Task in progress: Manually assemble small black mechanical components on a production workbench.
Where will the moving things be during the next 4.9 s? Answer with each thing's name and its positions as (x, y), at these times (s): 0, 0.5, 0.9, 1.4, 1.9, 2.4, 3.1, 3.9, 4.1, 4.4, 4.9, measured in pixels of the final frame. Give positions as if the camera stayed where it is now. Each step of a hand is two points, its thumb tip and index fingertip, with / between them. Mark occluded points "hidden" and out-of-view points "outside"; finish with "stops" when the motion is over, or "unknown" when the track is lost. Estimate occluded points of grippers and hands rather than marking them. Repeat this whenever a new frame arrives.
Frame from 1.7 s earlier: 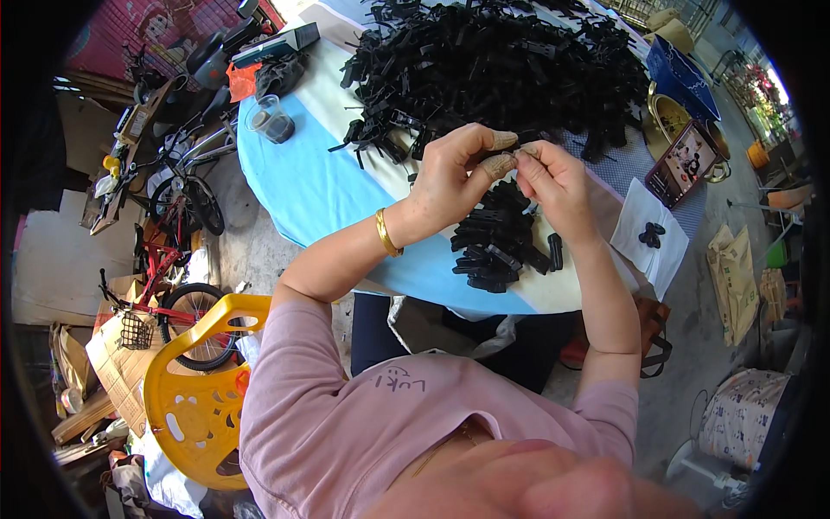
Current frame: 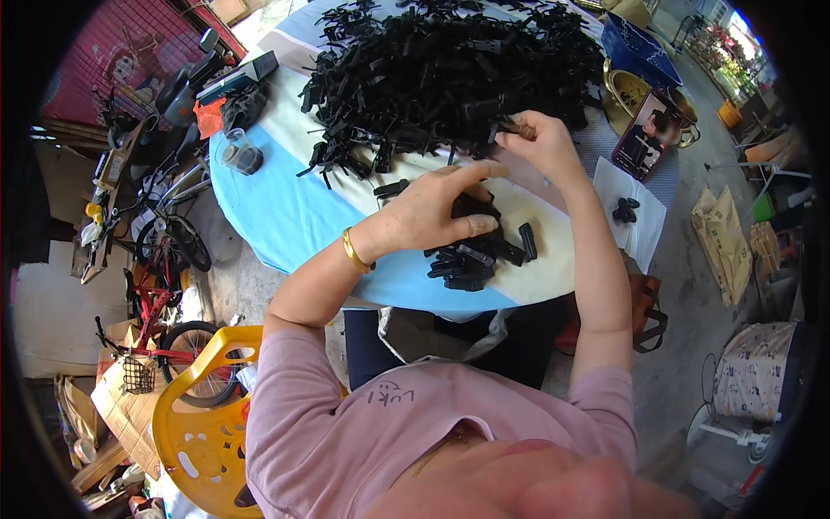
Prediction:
small metal trimming blade: (514, 127) (474, 157) (509, 124) (491, 135) (469, 148) (471, 152) (509, 146) (471, 150) (472, 150) (471, 152) (484, 145)
black plastic part: hidden (453, 155) (434, 149) (453, 162) (449, 140) (448, 154) (484, 170) (457, 144) (456, 149) (453, 149) hidden
left hand: (484, 215)/(493, 184) (452, 141)/(456, 123) (427, 121)/(432, 112) (458, 172)/(469, 135) (460, 157)/(453, 123) (465, 162)/(455, 143) (458, 208)/(476, 136) (464, 161)/(458, 133) (461, 165)/(458, 142) (464, 170)/(459, 142) (443, 180)/(454, 162)
right hand: (500, 143)/(505, 135) (474, 169)/(475, 151) (500, 132)/(507, 117) (468, 176)/(463, 156) (482, 147)/(469, 138) (472, 153)/(460, 156) (494, 159)/(487, 143) (476, 151)/(471, 154) (473, 154)/(468, 160) (479, 146)/(474, 153) (478, 152)/(475, 144)

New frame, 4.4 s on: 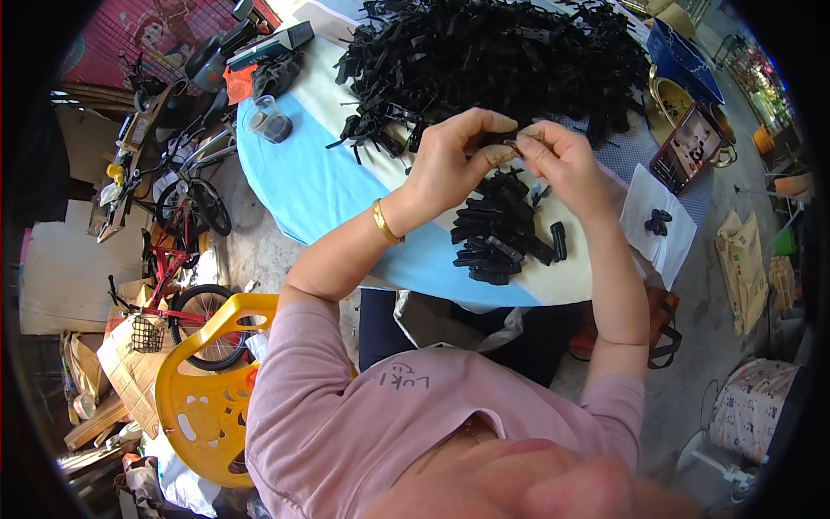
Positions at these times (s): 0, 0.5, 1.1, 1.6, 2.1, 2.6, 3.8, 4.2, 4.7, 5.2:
small metal trimming blade: (514, 143) (528, 137) (533, 135) (516, 136) (513, 140) (521, 138) (518, 140) (535, 132) (553, 123) (564, 126)
black plastic part: hidden hidden (512, 141) (494, 131) (495, 137) (505, 144) (506, 133) (501, 139) (514, 160) hidden
left hand: (505, 161)/(503, 131) (480, 167)/(494, 151) (510, 165)/(510, 113) (508, 151)/(504, 115) (506, 155)/(504, 124) (510, 166)/(501, 104) (499, 150)/(497, 131) (503, 157)/(499, 132) (517, 183)/(518, 143) (506, 144)/(511, 120)
right hand: (522, 138)/(516, 145) (521, 144)/(518, 135) (512, 144)/(516, 138) (517, 139)/(506, 142) (513, 147)/(503, 153) (509, 151)/(512, 140) (521, 143)/(515, 145) (517, 146)/(510, 156) (546, 132)/(544, 124) (556, 139)/(555, 130)

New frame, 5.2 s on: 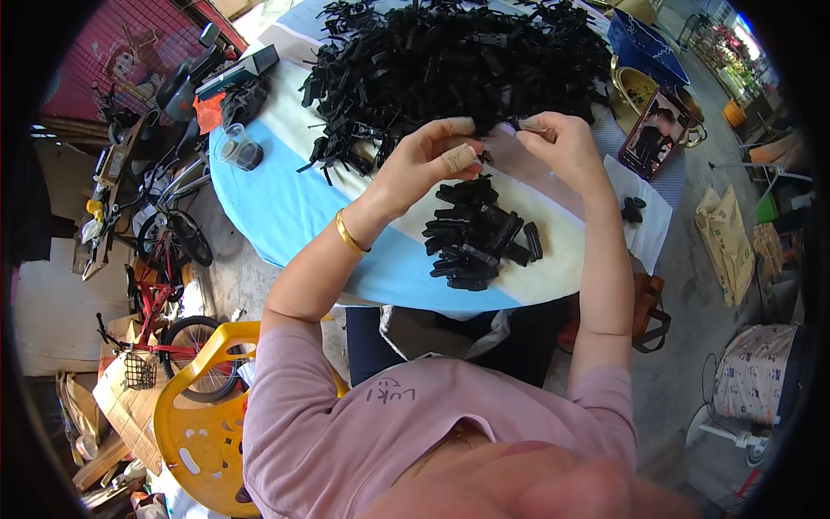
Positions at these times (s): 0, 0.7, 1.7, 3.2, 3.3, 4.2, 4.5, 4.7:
small metal trimming blade: (527, 126) (474, 141) (481, 149) hidden hidden (549, 108) (535, 113) (528, 116)
black plastic part: hidden (457, 139) (465, 157) (468, 156) (474, 159) hidden hidden hidden
left hand: (469, 152)/(473, 127) (472, 157)/(468, 121) (478, 179)/(475, 118) (479, 171)/(476, 143) (482, 176)/(480, 145) (473, 160)/(480, 134) (450, 143)/(481, 145) (447, 149)/(480, 141)
right hand: (520, 140)/(519, 131) (484, 144)/(472, 143) (469, 163)/(470, 147) (491, 146)/(488, 152) (505, 133)/(505, 136) (549, 111)/(551, 104) (474, 175)/(487, 171) (472, 190)/(487, 186)

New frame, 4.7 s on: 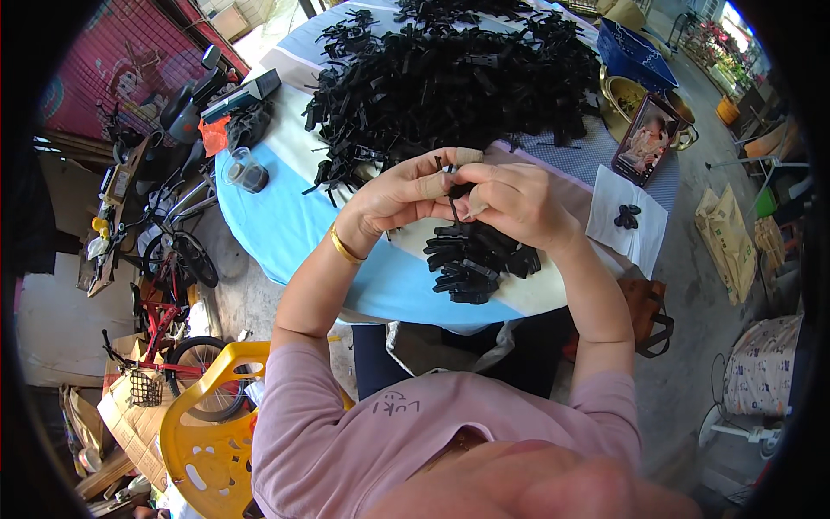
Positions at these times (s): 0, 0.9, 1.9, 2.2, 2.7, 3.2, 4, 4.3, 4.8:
small metal trimming blade: (522, 134) (472, 159) (507, 163) (496, 176) (473, 167) hidden hidden (535, 115) (503, 133)
black plastic part: (460, 188) (454, 161) (481, 186) (475, 202) (461, 162) (457, 169) hidden hidden hidden
left hand: (445, 170)/(477, 161) (467, 179)/(462, 143) (460, 219)/(468, 148) (466, 221)/(471, 193) (465, 180)/(458, 160) (462, 178)/(456, 161) (493, 242)/(496, 216) (481, 202)/(482, 159) (468, 196)/(461, 136)
right hand: (470, 207)/(484, 203) (473, 164)/(463, 167) (486, 184)/(487, 170) (485, 193)/(479, 180) (479, 168)/(475, 170) (473, 172)/(470, 180) (559, 135)/(556, 136) (538, 127)/(536, 121) (469, 187)/(461, 180)

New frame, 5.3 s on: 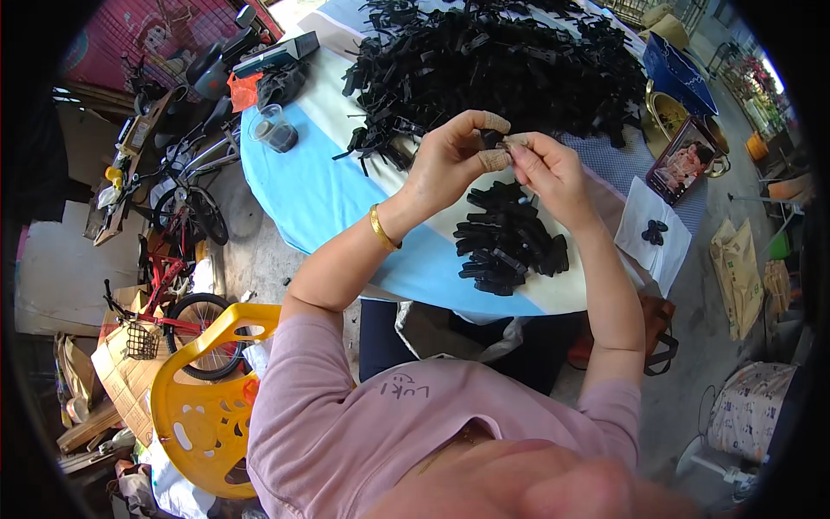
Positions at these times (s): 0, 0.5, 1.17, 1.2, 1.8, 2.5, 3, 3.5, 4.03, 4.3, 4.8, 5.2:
small metal trimming blade: (510, 144) (513, 146) (542, 152) (541, 151) (517, 146) (527, 139) (533, 135) (518, 144) (557, 114) (546, 120) (525, 134) (508, 145)
black plastic part: (493, 139) (490, 148) (517, 174) (516, 174) (506, 140) (498, 147) hidden hidden hidden hidden hidden hidden
black plastic part: hidden hidden hidden hidden hidden hidden hidden hidden hidden (506, 122) (472, 119) (492, 140)
left hand: (507, 161)/(504, 130) (505, 159)/(500, 139) (497, 198)/(517, 145) (498, 196)/(518, 149) (502, 155)/(498, 138) (502, 158)/(500, 138) (523, 245)/(539, 209) (490, 146)/(480, 104) (502, 156)/(498, 110) (502, 163)/(494, 79) (480, 144)/(477, 96) (506, 164)/(500, 128)
right hand: (515, 150)/(503, 149) (511, 151)/(501, 154) (530, 159)/(523, 146) (528, 161)/(521, 148) (523, 148)/(515, 151) (514, 153)/(508, 162) (536, 144)/(535, 129) (524, 149)/(527, 143) (559, 113)/(566, 108) (551, 130)/(548, 130) (528, 132)/(518, 123) (513, 151)/(501, 150)

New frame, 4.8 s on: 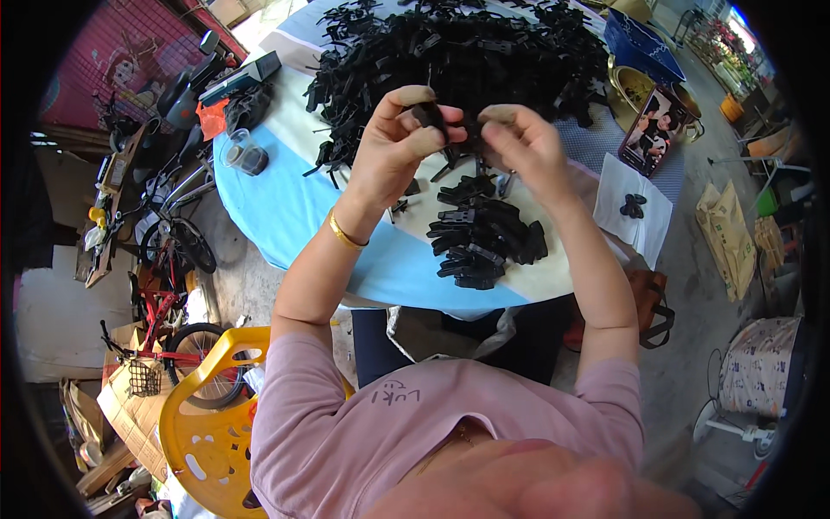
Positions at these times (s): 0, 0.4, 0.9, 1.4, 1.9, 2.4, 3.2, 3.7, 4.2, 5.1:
small metal trimming blade: (488, 127) (471, 140) (488, 140) (505, 139) (500, 154) (475, 141) (525, 104) (483, 131) (479, 154) (497, 120)
black plastic part: (431, 119) (455, 138) (456, 149) (487, 149) (479, 173) (463, 135) hidden hidden hidden hidden
black plastic part: hidden hidden hidden hidden hidden hidden hidden hidden (453, 139) (435, 114)
left hand: (442, 144)/(434, 96) (472, 160)/(461, 124) (472, 159)/(462, 134) (478, 200)/(476, 117) (480, 190)/(466, 175) (471, 155)/(460, 126) (478, 157)/(458, 117) (460, 155)/(470, 137) (446, 127)/(446, 109) (440, 129)/(440, 87)
right hand: (490, 124)/(480, 117) (477, 146)/(465, 146) (476, 148)/(467, 153) (487, 163)/(487, 143) (486, 183)/(480, 162) (479, 143)/(476, 143) (514, 108)/(513, 99) (482, 134)/(479, 121) (465, 161)/(468, 151) (505, 124)/(491, 116)

